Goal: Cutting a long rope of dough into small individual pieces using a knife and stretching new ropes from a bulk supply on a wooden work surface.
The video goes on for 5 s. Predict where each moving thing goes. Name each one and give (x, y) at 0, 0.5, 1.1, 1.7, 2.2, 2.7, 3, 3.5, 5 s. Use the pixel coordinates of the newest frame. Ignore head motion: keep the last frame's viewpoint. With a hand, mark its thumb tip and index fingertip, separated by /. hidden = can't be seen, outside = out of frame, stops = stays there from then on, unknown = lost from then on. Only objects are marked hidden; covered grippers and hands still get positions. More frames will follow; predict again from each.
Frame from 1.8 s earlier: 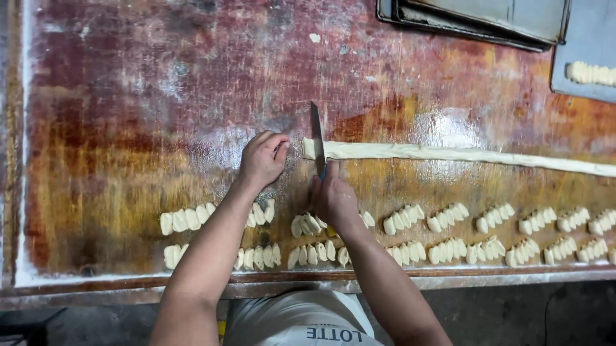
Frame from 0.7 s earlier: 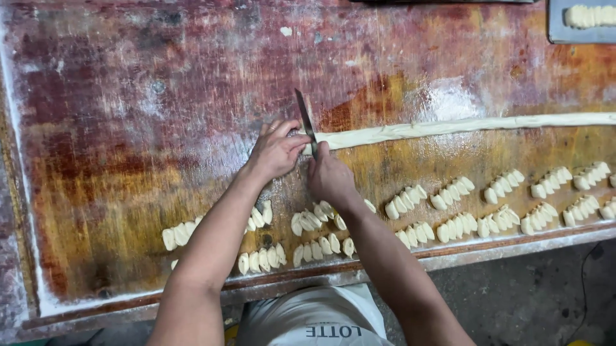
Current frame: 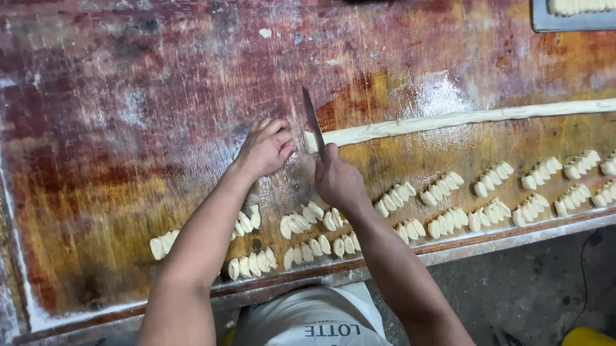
knife with blue and yellow handle: (318, 136) (324, 137) (331, 139) (325, 149) (284, 160) (340, 135) (338, 131) (351, 129) (385, 128)
bunch of small dough slices: hidden (297, 149) (297, 144) (298, 145) (264, 152) (252, 158) stops
left hand: (292, 150)/(284, 149) (295, 142)/(296, 139) (295, 130)/(293, 123) (303, 169)/(285, 125) (276, 159)/(257, 143) (289, 126)/(281, 124) (319, 141)/(330, 138) (336, 139)/(335, 136) (355, 139)/(358, 138)
right hand: (314, 164)/(323, 161) (323, 166)/(330, 160) (328, 164)/(335, 158) (325, 178)/(332, 171) (291, 191)/(297, 182) (339, 161)/(347, 156) (339, 154)/(342, 151) (352, 154)/(357, 150) (388, 153)/(391, 148)

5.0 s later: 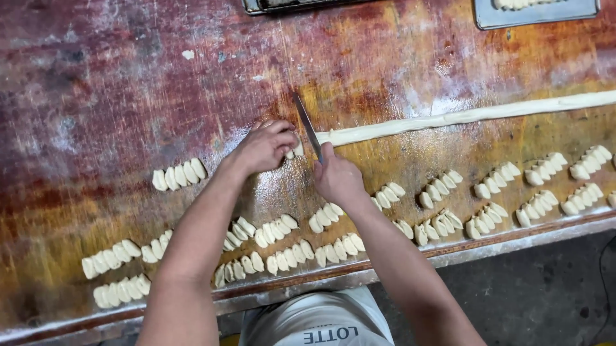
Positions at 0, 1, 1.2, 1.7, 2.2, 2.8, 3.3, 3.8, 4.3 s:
knife with blue and yellow handle: (314, 140) (281, 169) (328, 141) (316, 154) (286, 171) (278, 173) (251, 248) (267, 308) (325, 182)
bunch of small dough slices: (293, 150) (263, 166) (255, 169) (263, 167) (265, 162) (253, 169) (245, 176) stops
left hand: (288, 151)/(293, 150) (271, 167)/(257, 158) (247, 153)/(246, 148) (261, 163)/(265, 163) (259, 161)/(260, 163) (245, 167)/(247, 168) (230, 271)/(230, 270) outside/(237, 345) (279, 204)/(274, 192)
right hand: (316, 166)/(324, 160) (291, 196)/(299, 186) (329, 168)/(339, 165) (319, 181)/(328, 169) (291, 201)/(297, 188) (284, 203)/(293, 191) (277, 263)/(274, 243) (291, 313)/(282, 294) (337, 207)/(338, 187)

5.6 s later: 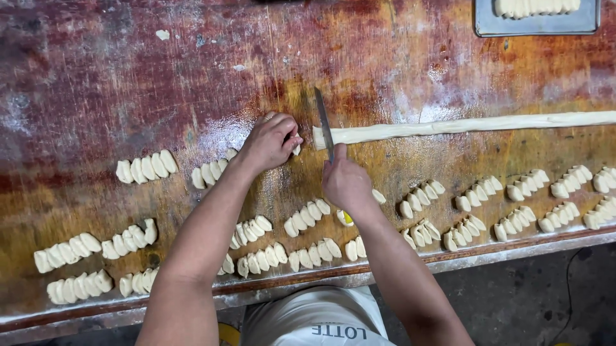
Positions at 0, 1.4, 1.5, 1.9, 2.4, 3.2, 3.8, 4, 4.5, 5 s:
knife with blue and yellow handle: (326, 136) (365, 127) (363, 129) (364, 131) (350, 143) (382, 127) (391, 126) (388, 122) (397, 120) (415, 121)
bunch of small dough slices: (295, 148) (338, 140) (337, 140) (339, 136) (339, 137) (300, 166) stops
left hand: (296, 140)/(293, 140) (336, 140)/(329, 137) (335, 140)/(325, 136) (330, 130)/(339, 125) (336, 150)/(327, 123) (324, 127)/(312, 123) (358, 139)/(349, 138) (366, 130)/(366, 127) (383, 135)/(385, 133) (399, 136)/(392, 132)
right hand: (327, 167)/(335, 159) (363, 157)/(368, 152) (362, 158)/(368, 153) (361, 163)/(368, 158) (350, 174)/(357, 168) (378, 158)/(387, 151) (389, 157)/(396, 152) (388, 152)/(393, 147) (394, 148)/(400, 145) (410, 150)/(417, 146)

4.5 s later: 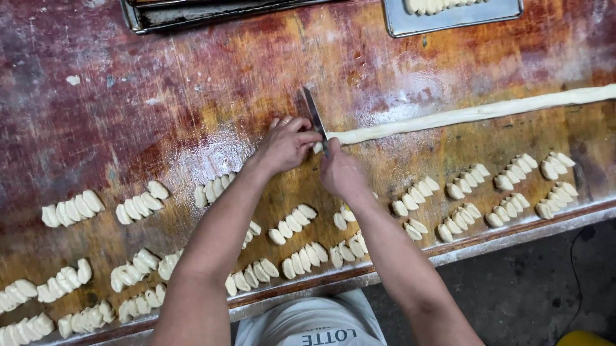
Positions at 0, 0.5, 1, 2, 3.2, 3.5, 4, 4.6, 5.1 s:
knife with blue and yellow handle: (321, 132) (336, 131) (329, 139) (339, 144) (338, 157) (329, 158) (255, 205) (297, 223) (358, 149)
bunch of small dough slices: (293, 152) (298, 150) (303, 148) hidden (294, 149) (294, 149) (294, 149) (294, 149) (325, 148)
left hand: (310, 147)/(314, 145) (327, 147)/(322, 144) (297, 129)/(297, 128) (324, 136)/(324, 133) (287, 188)/(297, 184) (283, 183)/(284, 175) (177, 292)/(155, 294) (250, 278)/(247, 283) (320, 146)/(330, 142)
right hand: (320, 160)/(329, 156) (335, 160)/(344, 156) (335, 176)/(342, 170) (342, 175)/(349, 167) (341, 189)/(349, 176) (332, 191)/(339, 177) (273, 226)/(276, 207) (321, 244)/(317, 223) (360, 179)/(367, 163)

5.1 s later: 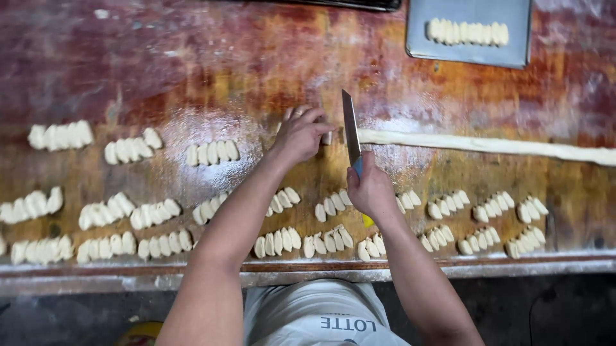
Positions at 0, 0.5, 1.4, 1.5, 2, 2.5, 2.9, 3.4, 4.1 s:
knife with blue and yellow handle: (353, 144) (360, 137) (347, 144) (342, 144) (336, 142) (331, 145) (306, 170) (377, 133) (379, 131)
bunch of small dough slices: (322, 137) (313, 136) (330, 138) (327, 140) (303, 135) (316, 135) (286, 161) (256, 170) (256, 170)
left hand: (318, 135)/(328, 134) (312, 138)/(308, 130) (334, 137)/(332, 132) (333, 138)/(330, 134) (294, 140)/(288, 112) (321, 148)/(313, 125) (302, 171)/(285, 153) (334, 134)/(324, 120) (349, 141)/(342, 140)
right hand: (348, 172)/(358, 160) (349, 168)/(360, 159) (344, 175)/(352, 170) (336, 175)/(345, 170) (331, 175)/(341, 170) (330, 180)/(340, 173) (316, 204)/(323, 192) (368, 161)/(379, 155) (377, 163)/(383, 161)

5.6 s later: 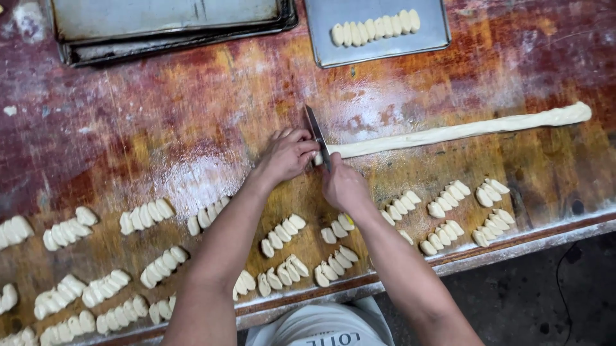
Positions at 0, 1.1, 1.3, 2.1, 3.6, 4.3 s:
knife with blue and yellow handle: (321, 146) (351, 145) (346, 156) (339, 161) (379, 138) (387, 134)
bunch of small dough slices: (316, 158) (326, 156) (319, 156) (327, 157) (280, 192) (280, 192)
left hand: (313, 157)/(314, 152) (314, 157)/(331, 152) (319, 160)/(305, 131) (333, 170)/(323, 144) (356, 150)/(359, 141) (359, 150)/(358, 143)
right hand: (325, 177)/(333, 172) (354, 177)/(361, 171) (352, 191)/(358, 184) (342, 196)/(350, 189) (378, 170)/(383, 167) (387, 162)/(391, 161)

